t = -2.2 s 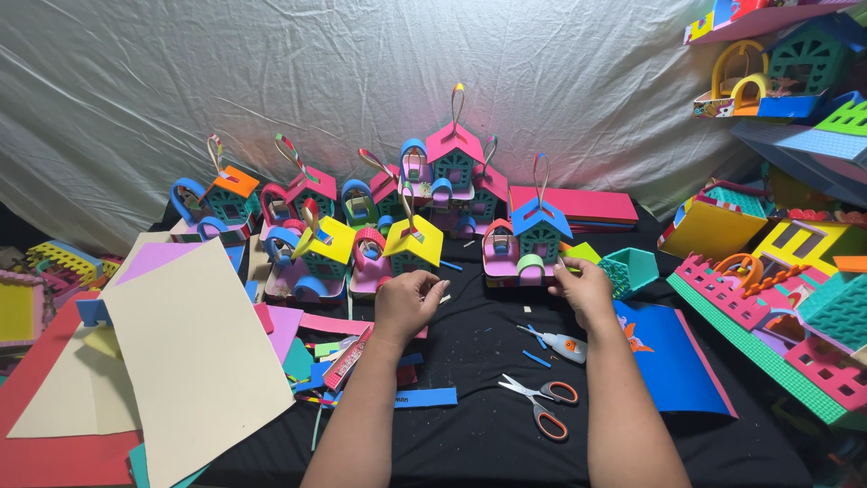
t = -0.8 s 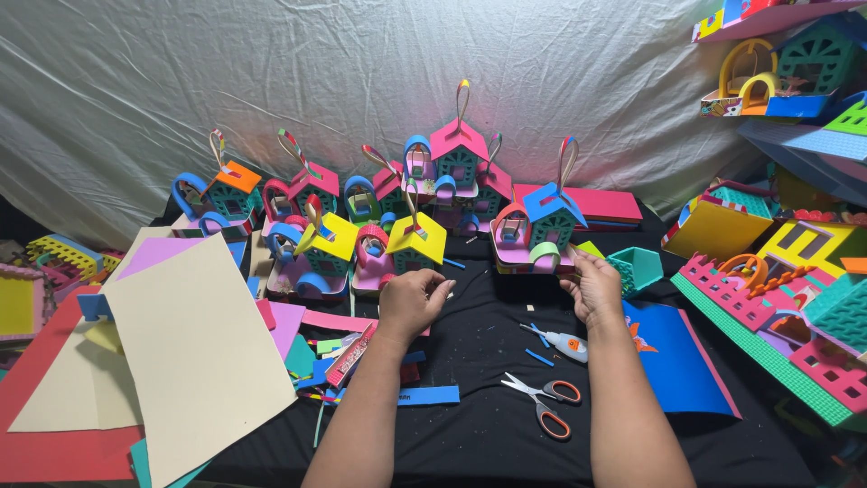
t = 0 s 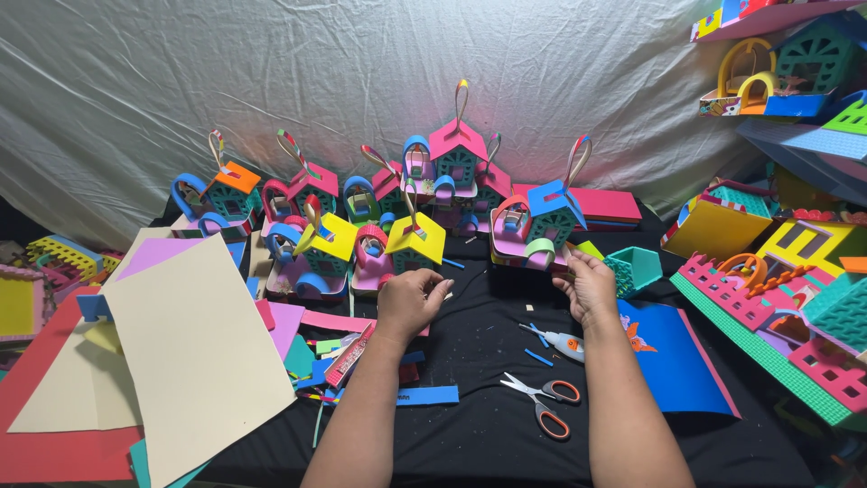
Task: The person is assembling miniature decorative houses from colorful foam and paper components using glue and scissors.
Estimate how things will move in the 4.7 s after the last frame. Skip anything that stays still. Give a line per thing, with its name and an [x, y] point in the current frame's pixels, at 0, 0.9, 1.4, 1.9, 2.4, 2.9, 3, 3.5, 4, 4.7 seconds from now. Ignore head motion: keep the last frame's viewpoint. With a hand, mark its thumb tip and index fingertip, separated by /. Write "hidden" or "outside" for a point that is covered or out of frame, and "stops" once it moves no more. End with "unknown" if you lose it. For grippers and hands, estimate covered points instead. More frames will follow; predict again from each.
miniature foam house with blue roof: [540, 229] [528, 238] [506, 255] [515, 256] stops
cream foam sheet: [198, 352] [198, 352] [198, 352] [198, 341] [103, 309] [304, 249] [367, 261] [444, 289] [510, 271] [515, 258]
left hand: [450, 283]/[442, 282] [395, 254]/[402, 262] [439, 269]/[438, 266] [224, 339]/[144, 366] [69, 358]/[79, 391] [316, 302]/[326, 293] [356, 290]/[367, 285] [392, 298]/[397, 304] [371, 395]/[335, 342] [337, 429]/[309, 412]
right hand: [569, 256]/[572, 251] [559, 265]/[559, 258] [534, 278]/[541, 269] [537, 276]/[546, 276] [525, 301]/[523, 289] [524, 278]/[511, 244] [506, 281]/[490, 239] [531, 275]/[462, 289] [544, 282]/[538, 263] [546, 273]/[541, 256]

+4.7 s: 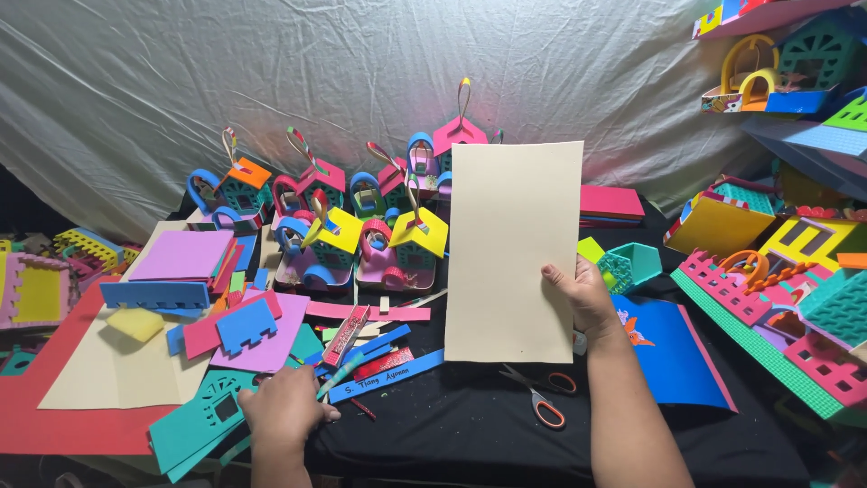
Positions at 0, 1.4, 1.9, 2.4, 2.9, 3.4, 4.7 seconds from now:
cream foam sheet: [513, 252] [526, 244] [507, 284] [426, 372] stops
long blue foam strip with tab: [368, 347] [357, 313] [319, 285] [382, 258] [447, 277] [443, 272] [450, 240]
notched blue foam strip: hidden hidden [334, 312] [403, 285] [497, 294] [481, 320] [480, 299]
left hand: [340, 414]/[314, 398] [344, 327]/[342, 324] [332, 301]/[332, 296] [402, 270]/[398, 261] [451, 263]/[460, 270] [462, 275]/[459, 281] [456, 266]/[463, 273]
right hand: [545, 268]/[541, 251] [548, 253]/[560, 256] [527, 279]/[535, 269] [471, 307]/[473, 285] [495, 291]/[499, 282] [468, 303]/[470, 289] [502, 277]/[496, 274]

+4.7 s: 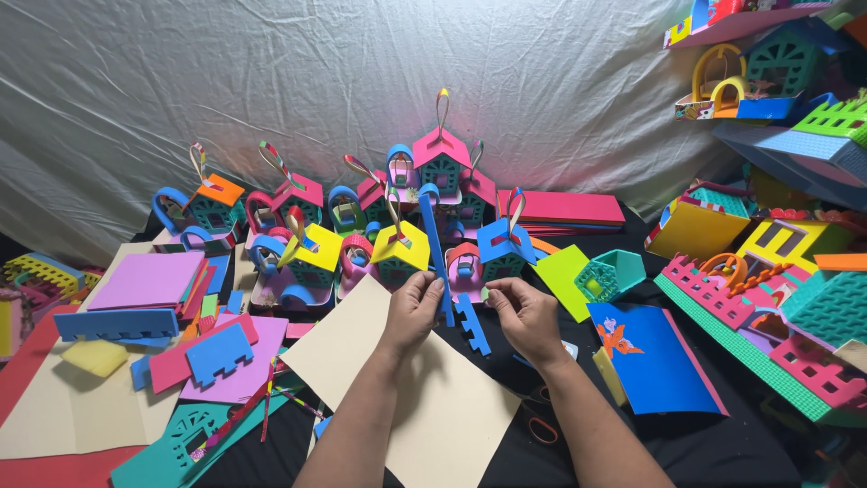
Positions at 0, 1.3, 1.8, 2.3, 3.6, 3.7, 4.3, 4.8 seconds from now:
miniature foam house with blue roof: [493, 259] [493, 259] [493, 259] [493, 259] [493, 259] [491, 267] [538, 232] [479, 255]
cream foam sheet: [413, 389] [412, 383] [384, 339] [109, 353] [136, 375] stops
long blue foam strip with tab: [435, 253] [273, 270] [305, 334] outside [332, 256] [338, 256] [330, 254] [347, 247]
notched blue foam strip: [470, 324] [470, 324] [470, 327] [471, 330] [410, 367] stops
left hand: [442, 279]/[449, 286] [331, 289]/[341, 323] [344, 365]/[346, 375] [82, 380]/[33, 411] [372, 272]/[379, 265] [373, 272]/[378, 264] [368, 270]/[373, 263] [387, 265]/[387, 264]
right hand: [490, 290]/[484, 286] [436, 350]/[439, 334] [455, 315]/[444, 307] [477, 297]/[468, 290] [522, 298]/[526, 291] [526, 306]/[524, 289] [553, 276]/[555, 273] [488, 306]/[495, 275]

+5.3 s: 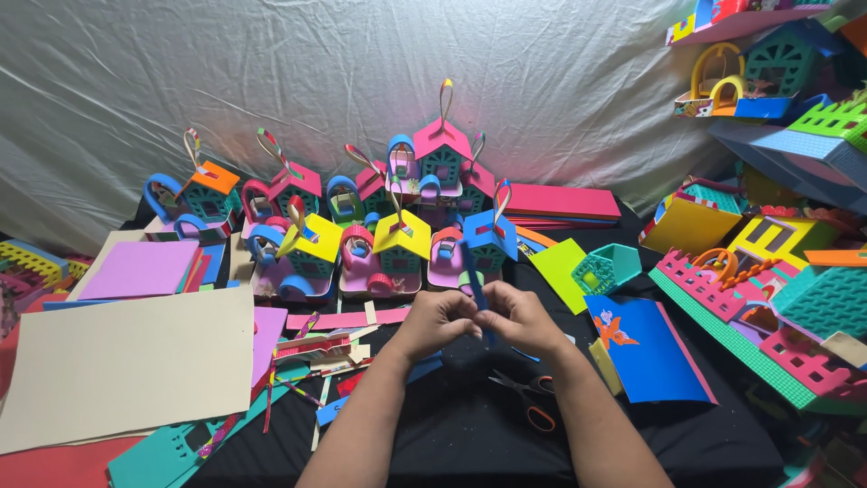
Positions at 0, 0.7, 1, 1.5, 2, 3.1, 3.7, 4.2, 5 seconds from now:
long blue foam strip with tab: [477, 291] [452, 308] stops
notched blue foam strip: [415, 356] [419, 354] [398, 340] [364, 317] [364, 317] [364, 317] [364, 317] [364, 317] hidden
orange foam rectangle: hidden hidden hidden hidden [514, 188] [509, 184] [530, 151] [533, 150] [456, 241]
left hand: [481, 327]/[481, 319] [402, 363]/[401, 347] [417, 314]/[404, 282] [458, 317]/[452, 306] [460, 316]/[452, 308] [460, 319]/[446, 311] [462, 318]/[448, 309] [461, 319]/[449, 310] [364, 294]/[413, 256]
right hand: [476, 316]/[474, 299] [498, 281]/[491, 272] [534, 226]/[532, 221] [493, 204]/[507, 204] [521, 185]/[521, 192] [501, 202]/[513, 201] [529, 158]/[532, 159] [541, 127]/[544, 125] [532, 230]/[537, 227]

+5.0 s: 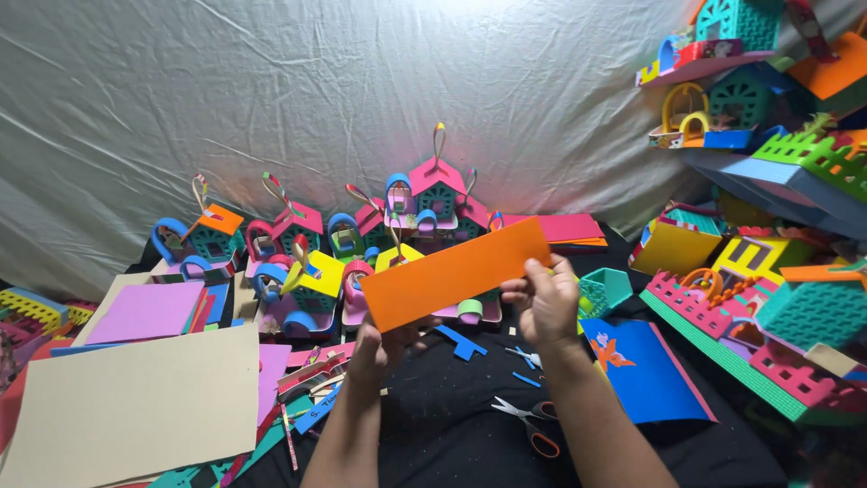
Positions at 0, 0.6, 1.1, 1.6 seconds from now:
orange foam rectangle: [457, 274] [417, 261] [406, 257] [439, 267]
orange-handled scissors: [530, 422] [530, 422] [530, 437] [502, 448]
left hand: [366, 331]/[414, 290] [364, 298]/[366, 294] [342, 295]/[345, 273] [391, 310]/[389, 285]
right hand: [531, 261]/[537, 257] [529, 344]/[530, 344] [542, 442]/[541, 412] [488, 397]/[492, 377]

